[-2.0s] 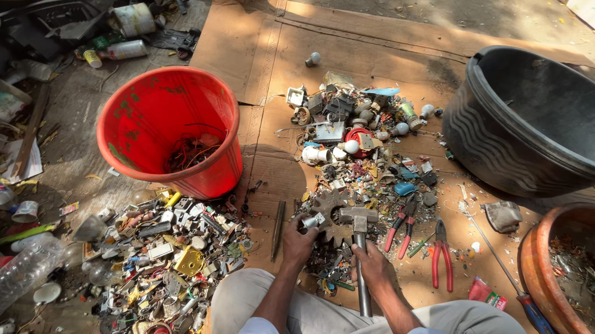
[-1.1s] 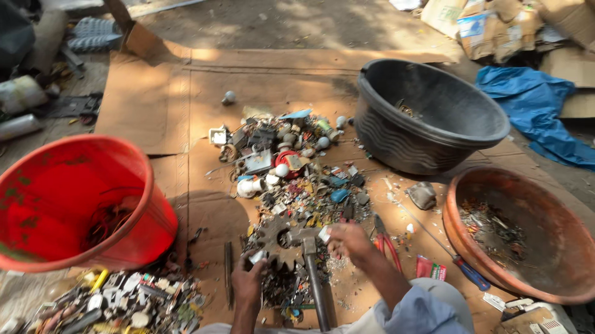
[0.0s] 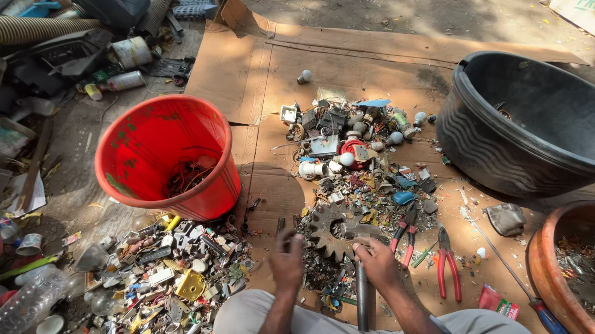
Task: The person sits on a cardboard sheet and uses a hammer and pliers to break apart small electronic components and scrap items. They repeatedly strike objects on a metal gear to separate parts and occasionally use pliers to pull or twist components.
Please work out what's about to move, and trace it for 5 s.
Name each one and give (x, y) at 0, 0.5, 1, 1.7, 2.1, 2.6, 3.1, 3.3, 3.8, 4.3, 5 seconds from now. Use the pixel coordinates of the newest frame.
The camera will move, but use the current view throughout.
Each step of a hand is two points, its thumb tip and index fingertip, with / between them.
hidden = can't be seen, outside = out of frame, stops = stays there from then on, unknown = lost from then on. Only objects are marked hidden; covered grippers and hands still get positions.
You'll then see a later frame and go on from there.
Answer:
metal-handled hammer: (362, 265) (363, 262) (363, 262) (361, 264) (360, 263) (345, 252) (351, 251) (341, 254) (343, 248) (349, 251) (349, 253)
small white light bulb: (347, 159) (347, 159) (333, 192) (315, 237) (312, 234) (311, 237) (313, 235) (309, 235) (311, 235) (313, 233) (313, 239)
left hand: (297, 236)/(297, 232) (304, 226)/(301, 228) (302, 227)/(301, 230) (316, 248)/(309, 229) (312, 247)/(308, 227) (304, 247)/(308, 228) (305, 249)/(308, 229) (307, 246)/(307, 228) (314, 243)/(308, 226) (312, 241)/(309, 225) (314, 245)/(312, 231)
right hand: (357, 247)/(356, 241) (345, 178)/(342, 177) (356, 157)/(354, 156) (357, 262)/(359, 262) (352, 256)/(349, 259) (339, 260)/(348, 241) (341, 261)/(354, 243) (338, 261)/(349, 244) (338, 260)/(347, 246) (342, 260)/(350, 244) (343, 264)/(352, 247)

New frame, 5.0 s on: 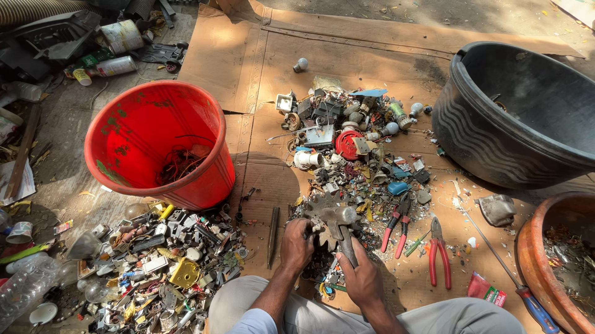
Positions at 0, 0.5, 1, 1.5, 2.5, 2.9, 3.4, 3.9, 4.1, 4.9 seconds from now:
metal-handled hammer: (347, 243) (339, 248) (339, 249) (343, 257) (337, 243) (345, 250) (346, 252) (361, 270) (360, 268) (356, 260)
small white light bulb: (311, 229) (307, 232) hidden hidden hidden hidden hidden (304, 229) (306, 232) (307, 241)
left hand: (312, 235)/(309, 221) (312, 235)/(309, 224) (311, 232)/(307, 220) (310, 234)/(305, 222) (308, 230)/(305, 221) (311, 240)/(309, 219) (314, 250)/(310, 217) (315, 232)/(312, 222) (312, 231)/(308, 220) (352, 266)/(348, 244)
right hand: (340, 254)/(349, 237) (338, 259)/(347, 239) (336, 260)/(347, 240) (338, 261)/(349, 244) (335, 253)/(342, 232) (341, 263)/(352, 242) (340, 262)/(345, 243) (352, 267)/(352, 267) (350, 270)/(353, 267) (358, 262)/(367, 250)

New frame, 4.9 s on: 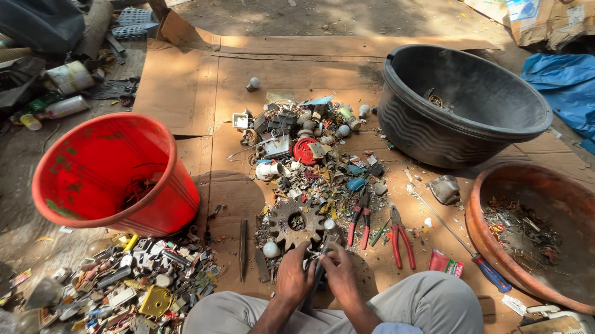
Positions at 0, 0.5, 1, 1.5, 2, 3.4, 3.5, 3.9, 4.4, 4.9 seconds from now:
metal bulb cap: (311, 255) (434, 103) hidden hidden hidden hidden hidden hidden hidden hidden
maroon scrap piece: (319, 168) (319, 168) (311, 171) hidden hidden (148, 269) stops
small metal electrical component: hidden hidden hidden hidden hidden (315, 184) (318, 181) (302, 214) (294, 237) (288, 234)
left hand: (314, 263)/(308, 242) (290, 238)/(280, 227) (287, 236)/(281, 227) (285, 235)/(280, 227) (285, 234)/(282, 228) (260, 219)/(261, 217) (261, 220)/(263, 218) (281, 229)/(282, 219) (287, 245)/(290, 234) (286, 236)/(287, 230)
right hand: (322, 260)/(330, 247) (414, 143)/(400, 144) (322, 182)/(321, 176) (320, 184)/(317, 186) (310, 176)/(311, 174) (315, 186)/(315, 186) (318, 184)/(317, 183) (308, 219)/(304, 218) (297, 236)/(297, 228) (295, 235)/(290, 229)

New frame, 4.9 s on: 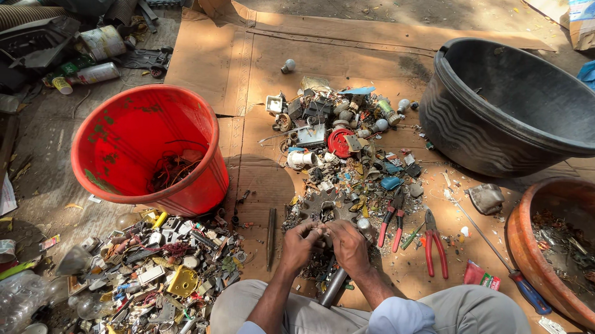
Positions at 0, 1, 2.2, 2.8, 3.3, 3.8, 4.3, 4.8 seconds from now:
metal-handled hammer: (344, 268) (356, 252) (348, 247) (356, 251) stops
small metal electrical component: (323, 228) (307, 225) (306, 222) hidden hidden (273, 218) (307, 201) (327, 209)
left hand: (319, 230)/(320, 224) (300, 232)/(303, 222) (305, 232)/(303, 225) (274, 228)/(269, 229) (267, 227)/(260, 227) (281, 218)/(281, 219) (308, 211)/(307, 200) (328, 215)/(333, 208)
right hand: (332, 231)/(327, 224) (350, 252)/(352, 254) (344, 256)/(347, 246) (354, 256)/(353, 257) stops

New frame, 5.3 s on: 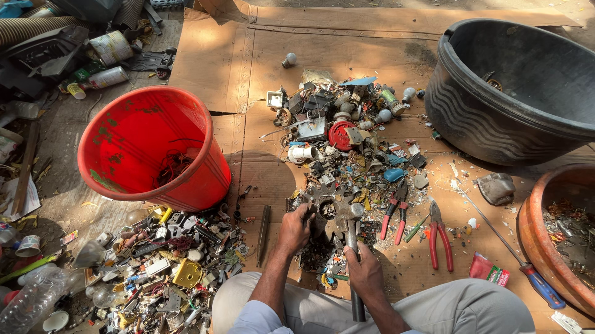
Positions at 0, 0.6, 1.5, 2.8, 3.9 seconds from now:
metal-handled hammer: (352, 245) (353, 245) (362, 238) (350, 237) (360, 231)
left hand: (313, 214)/(313, 209) (314, 214)/(309, 212) (309, 226)/(315, 215) (309, 229)/(310, 224) (307, 222)/(307, 220)
right hand: (348, 247)/(348, 247) (347, 247)/(349, 250) (354, 250)/(362, 235) (347, 247)/(352, 224) (349, 237)/(351, 234)

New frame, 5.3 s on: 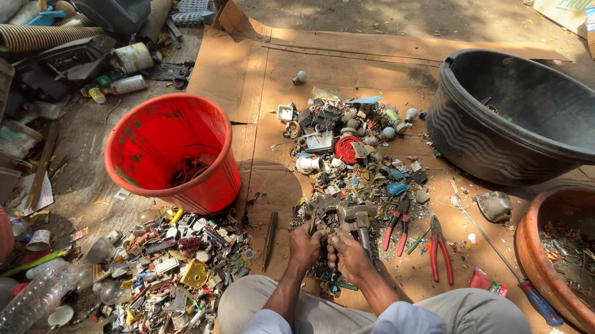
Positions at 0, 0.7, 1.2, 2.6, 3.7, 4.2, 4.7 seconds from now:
metal-handled hammer: (364, 241) (364, 241) (366, 244) (375, 236) (380, 243) (372, 246) (372, 246)
small metal electrical component: (314, 225) (326, 230) (318, 224) (323, 219) (306, 217) (320, 226) (328, 227)
left hand: (321, 229)/(322, 229) (320, 230)/(318, 231) (314, 220)/(313, 223) (327, 229)/(324, 213) (311, 216)/(308, 211) (319, 233)/(316, 225) (321, 228)/(323, 229)
right hand: (334, 236)/(329, 242) (335, 232)/(333, 236) (372, 230)/(373, 225) (370, 252)/(381, 227) (372, 246)/(372, 245) (333, 237)/(338, 231) (334, 232)/(333, 233)

